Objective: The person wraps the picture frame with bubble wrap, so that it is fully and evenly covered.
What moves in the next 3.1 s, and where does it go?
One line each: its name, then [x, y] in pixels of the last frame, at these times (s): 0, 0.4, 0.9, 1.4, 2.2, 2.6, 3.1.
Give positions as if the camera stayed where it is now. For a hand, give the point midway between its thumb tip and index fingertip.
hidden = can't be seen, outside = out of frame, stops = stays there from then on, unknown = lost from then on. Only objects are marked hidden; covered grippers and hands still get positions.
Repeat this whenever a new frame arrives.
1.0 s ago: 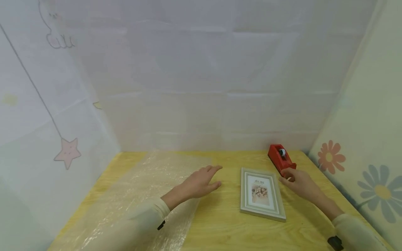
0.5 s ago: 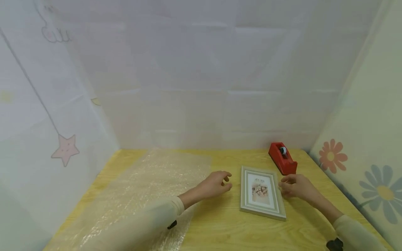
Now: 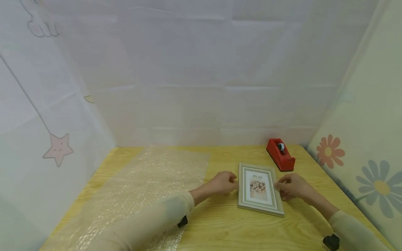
silver picture frame: [259, 189] [259, 189] [259, 189] [260, 189] [258, 185] [257, 179] [250, 169]
left hand: [232, 182] [233, 188] [237, 190] [238, 188] [234, 186] [232, 182] [225, 173]
right hand: [271, 185] [271, 187] [270, 189] [271, 189] [270, 187] [270, 179] [261, 168]

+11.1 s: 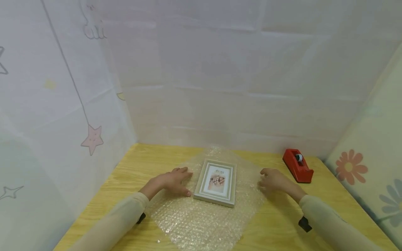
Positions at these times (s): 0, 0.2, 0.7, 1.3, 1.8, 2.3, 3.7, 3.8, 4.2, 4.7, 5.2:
left hand: [186, 183] [181, 188] [180, 190] [180, 190] [180, 190] [180, 191] [186, 192] stops
right hand: [256, 179] [265, 174] [267, 177] [248, 158] [228, 160] [215, 168] [201, 179] [201, 180] [207, 180] stops

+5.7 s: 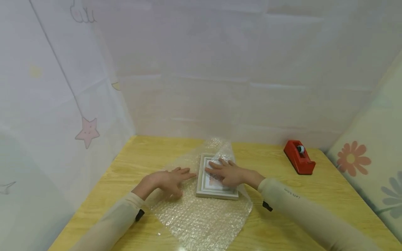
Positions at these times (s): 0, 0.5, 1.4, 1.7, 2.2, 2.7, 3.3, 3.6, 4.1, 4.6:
clear bubble wrap sheet: [209, 189] [207, 189] [206, 189] [207, 189] [212, 187] [216, 187] [221, 187] stops
left hand: [183, 184] [155, 173] [152, 164] [160, 156] [183, 151] [202, 151] [214, 163] [214, 164] [219, 180] [221, 177]
right hand: [208, 174] [210, 173] [211, 171] [213, 173] [216, 172] [217, 173] [219, 171] [223, 158] [222, 160] [225, 164]

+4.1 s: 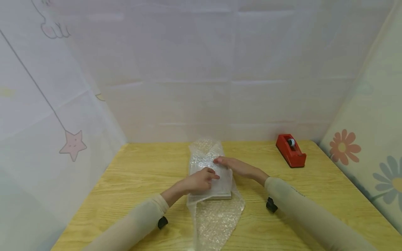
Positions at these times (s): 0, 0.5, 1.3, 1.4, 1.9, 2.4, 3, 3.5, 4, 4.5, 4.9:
left hand: [210, 181] [211, 178] [196, 169] [198, 169] [209, 175] [211, 177] [210, 176] [211, 177] [212, 177] [211, 178] [207, 183]
right hand: [212, 161] [215, 165] [212, 170] [213, 168] [213, 164] [219, 165] [230, 185] [229, 190] [227, 190] [223, 191] [223, 190]

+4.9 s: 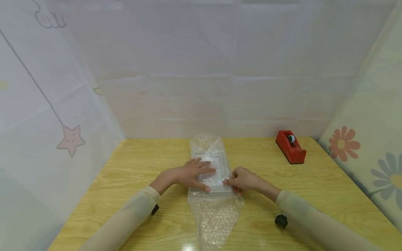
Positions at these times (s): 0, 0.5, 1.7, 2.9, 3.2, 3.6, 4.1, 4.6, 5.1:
clear bubble wrap sheet: [213, 185] [213, 184] [213, 186] [209, 174] [209, 172] [209, 174] [209, 170] stops
left hand: [208, 179] [214, 188] [219, 183] [215, 176] [216, 172] [211, 171] [210, 160] [200, 155] [194, 169]
right hand: [223, 186] [224, 185] [207, 234] [202, 185] [203, 182] [206, 195] [201, 169] stops

